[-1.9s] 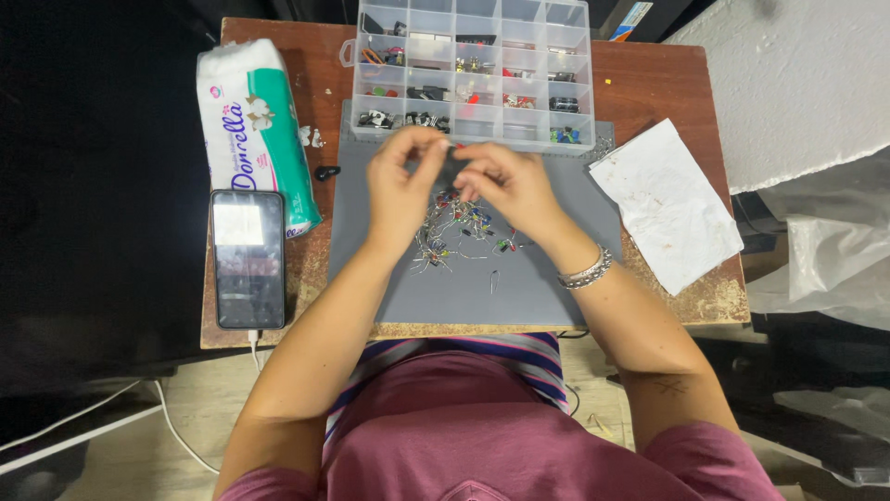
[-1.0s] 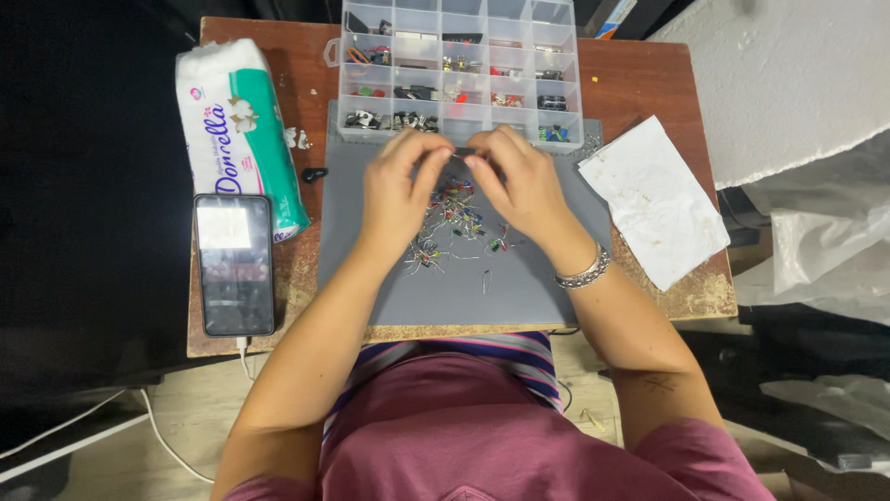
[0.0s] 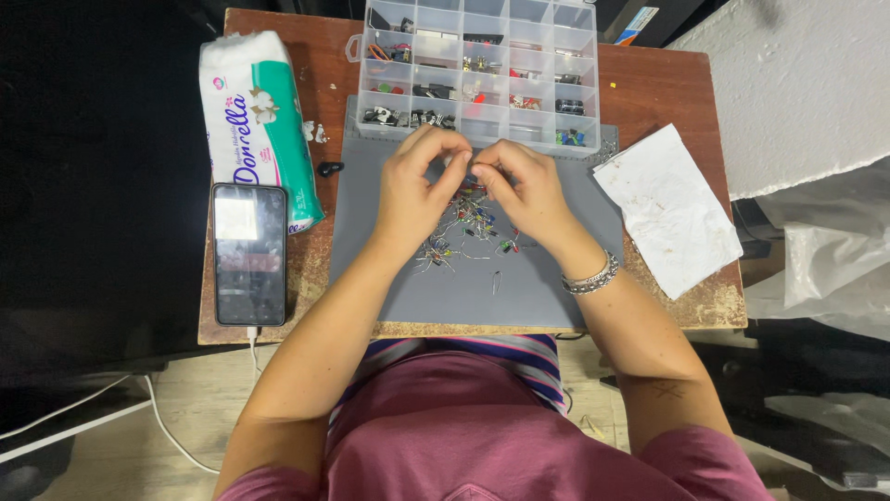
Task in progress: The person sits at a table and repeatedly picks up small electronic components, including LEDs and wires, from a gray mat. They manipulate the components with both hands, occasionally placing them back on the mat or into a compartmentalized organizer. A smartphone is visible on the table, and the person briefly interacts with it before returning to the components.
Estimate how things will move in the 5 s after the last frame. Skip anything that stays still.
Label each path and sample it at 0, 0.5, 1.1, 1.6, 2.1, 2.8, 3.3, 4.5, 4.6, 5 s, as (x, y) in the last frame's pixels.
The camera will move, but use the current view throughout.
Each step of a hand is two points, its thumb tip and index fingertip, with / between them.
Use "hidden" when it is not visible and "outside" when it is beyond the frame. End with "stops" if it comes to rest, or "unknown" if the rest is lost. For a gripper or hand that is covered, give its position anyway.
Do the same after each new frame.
red LED: (471, 156) (472, 157) (478, 168) (464, 167) (540, 127) (529, 127) hidden hidden hidden hidden
left hand: (468, 151)/(470, 152) (461, 151)/(463, 151) (476, 160)/(477, 163) (439, 128)/(447, 134) (431, 126)/(433, 126) (444, 135)/(445, 133) (459, 145)/(459, 143) (471, 157)/(470, 150) stops
right hand: (477, 163)/(476, 171) (483, 162)/(475, 173) (472, 172)/(482, 185) (472, 171)/(472, 180) (540, 125)/(545, 125) (531, 127)/(533, 124) (464, 181)/(469, 182) (481, 164)/(469, 161) (474, 169)/(466, 162) (478, 165)/(476, 163)

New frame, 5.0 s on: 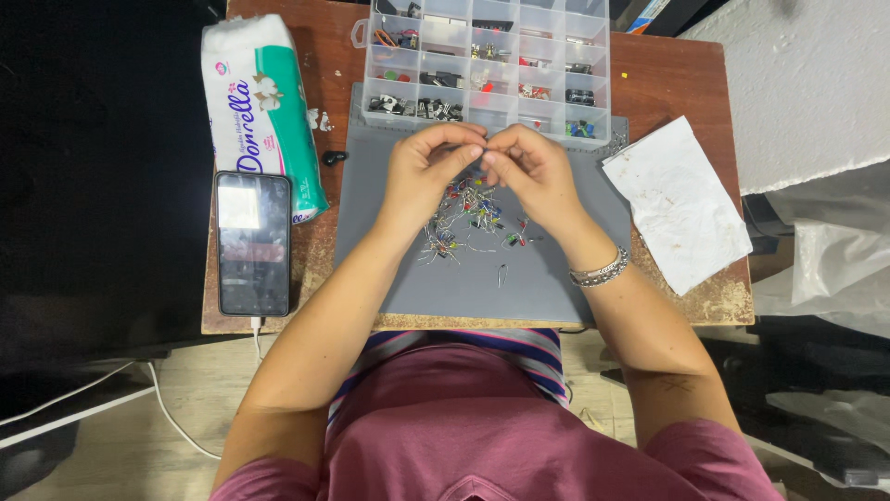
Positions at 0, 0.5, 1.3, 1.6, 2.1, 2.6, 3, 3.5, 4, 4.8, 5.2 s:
red LED: (484, 147) (487, 152) (489, 148) (491, 144) (539, 123) hidden hidden hidden hidden hidden hidden
left hand: (483, 149)/(483, 142) (486, 148)/(490, 143) (487, 151)/(486, 147) (483, 143)/(482, 140) (455, 125)/(454, 123) (454, 124)/(454, 123) (459, 125)/(459, 119) (469, 134)/(469, 125) (496, 160)/(493, 141) (481, 147)/(485, 140) (487, 151)/(490, 147)
right hand: (487, 155)/(484, 153) (490, 153)/(487, 162) (492, 152)/(490, 157) (497, 144)/(495, 151) (547, 120)/(552, 124) (509, 134)/(505, 128) (469, 166)/(469, 170) (487, 148)/(488, 149) (495, 144)/(495, 145) (488, 150)/(491, 143) (486, 161)/(480, 152)

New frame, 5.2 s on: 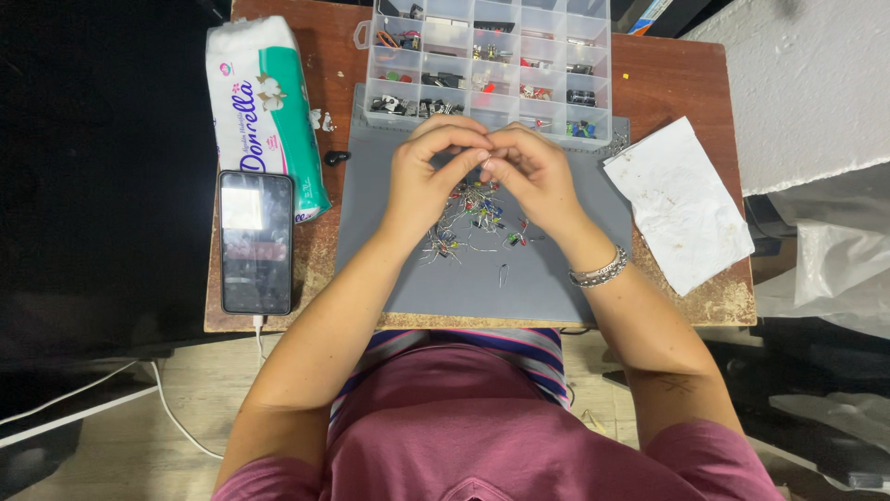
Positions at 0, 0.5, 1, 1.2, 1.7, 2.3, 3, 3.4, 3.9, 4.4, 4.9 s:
left hand: (488, 150)/(490, 146) (486, 147)/(498, 141) (489, 155)/(502, 157) (488, 155)/(500, 158) (485, 154)/(492, 150) (484, 150)/(485, 143) (470, 144)/(472, 146) (484, 146)/(480, 135) (484, 147)/(484, 146) (483, 146)/(485, 142) (478, 145)/(478, 144)
right hand: (487, 160)/(480, 151) (492, 159)/(487, 163) (489, 167)/(495, 186) (488, 169)/(493, 189) (493, 160)/(494, 181) (495, 150)/(501, 162) (494, 146)/(488, 157) (503, 141)/(491, 145) (494, 148)/(491, 148) stops

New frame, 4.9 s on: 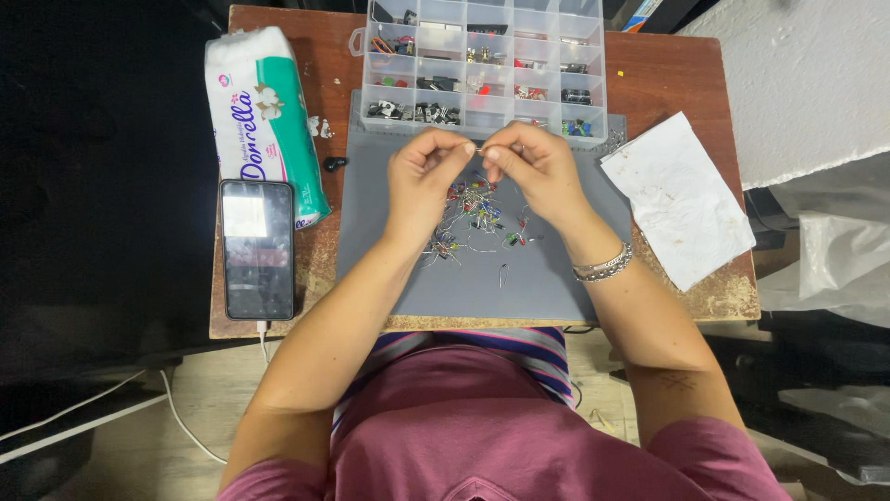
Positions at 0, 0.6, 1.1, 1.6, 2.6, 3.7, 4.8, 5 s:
left hand: (472, 147)/(472, 146) (442, 126)/(446, 115) (470, 145)/(470, 141) (451, 133)/(452, 131) (411, 115)/(430, 122) (477, 152)/(478, 146) stops
right hand: (488, 151)/(482, 153) (496, 140)/(489, 140) (476, 159)/(473, 155) (479, 155)/(477, 158) (487, 159)/(492, 159) (498, 143)/(500, 141) (483, 159)/(483, 158) (481, 164)/(482, 164)

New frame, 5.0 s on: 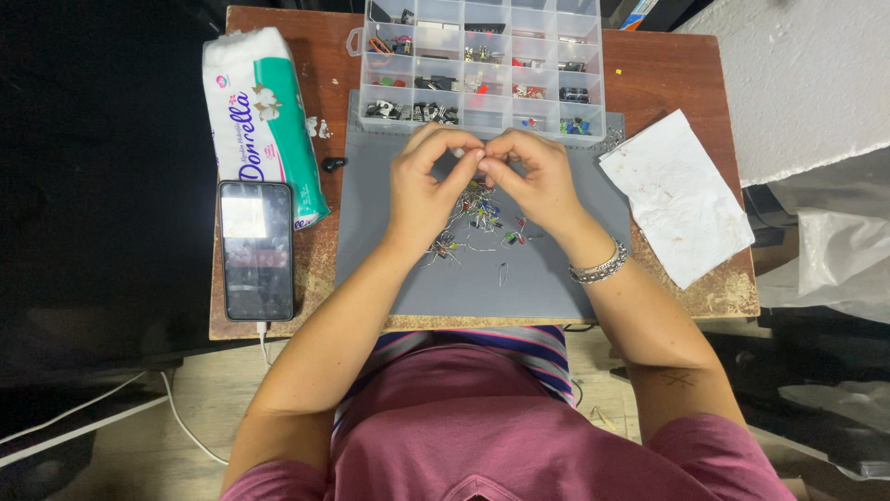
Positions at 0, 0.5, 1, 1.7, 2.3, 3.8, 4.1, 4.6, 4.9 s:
small white cotton wad: (459, 152) hidden hidden hidden (445, 139) hidden hidden (475, 171) (471, 171)
blue LED: (484, 154) (481, 160) (472, 159) (471, 157) (471, 157) (532, 123) stops
left hand: (479, 149)/(481, 147) (478, 149)/(478, 152) (469, 146)/(469, 149) (464, 144)/(464, 144) (471, 142)/(467, 129) (447, 126)/(447, 126) (452, 130)/(452, 127) (477, 147)/(482, 145) (476, 151)/(478, 144)
right hand: (479, 162)/(481, 163) (478, 163)/(479, 169) (472, 163)/(474, 163) (472, 162)/(472, 162) (474, 162)/(474, 162) (483, 186)/(487, 182) (483, 183)/(491, 181) (491, 153)/(489, 146) (482, 159)/(479, 152)

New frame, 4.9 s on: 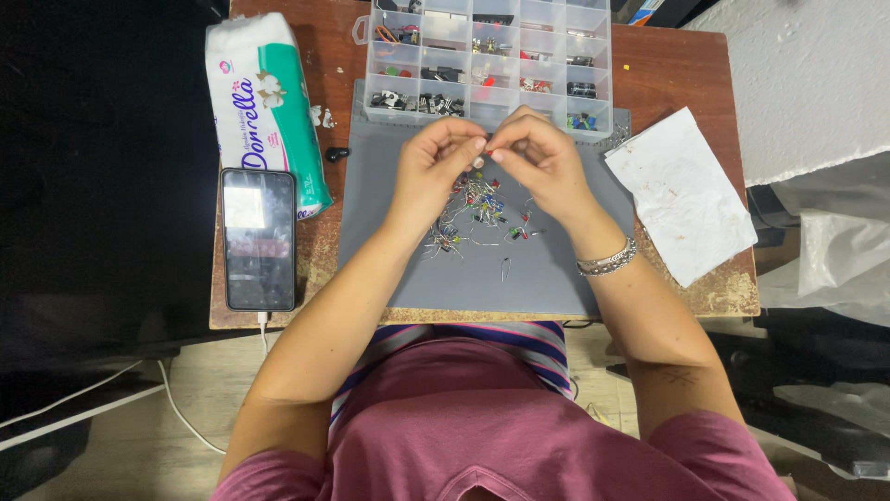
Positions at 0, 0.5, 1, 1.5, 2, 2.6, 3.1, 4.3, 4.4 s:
small white cotton wad: (477, 163) (464, 145) hidden hidden hidden hidden hidden hidden hidden
left hand: (483, 143)/(485, 136) (485, 143)/(490, 133) (490, 145)/(493, 143) (488, 144)/(485, 152) (486, 140)/(488, 149) (445, 109)/(452, 112) (490, 146)/(488, 143) (478, 135)/(479, 133) (479, 134)/(478, 132)
right hand: (488, 151)/(486, 144) (482, 165)/(481, 171) (489, 159)/(489, 171) (490, 157)/(490, 175) (492, 150)/(497, 164) (500, 140)/(498, 155) (485, 153)/(488, 169) (488, 148)/(482, 161) (490, 147)/(482, 160)

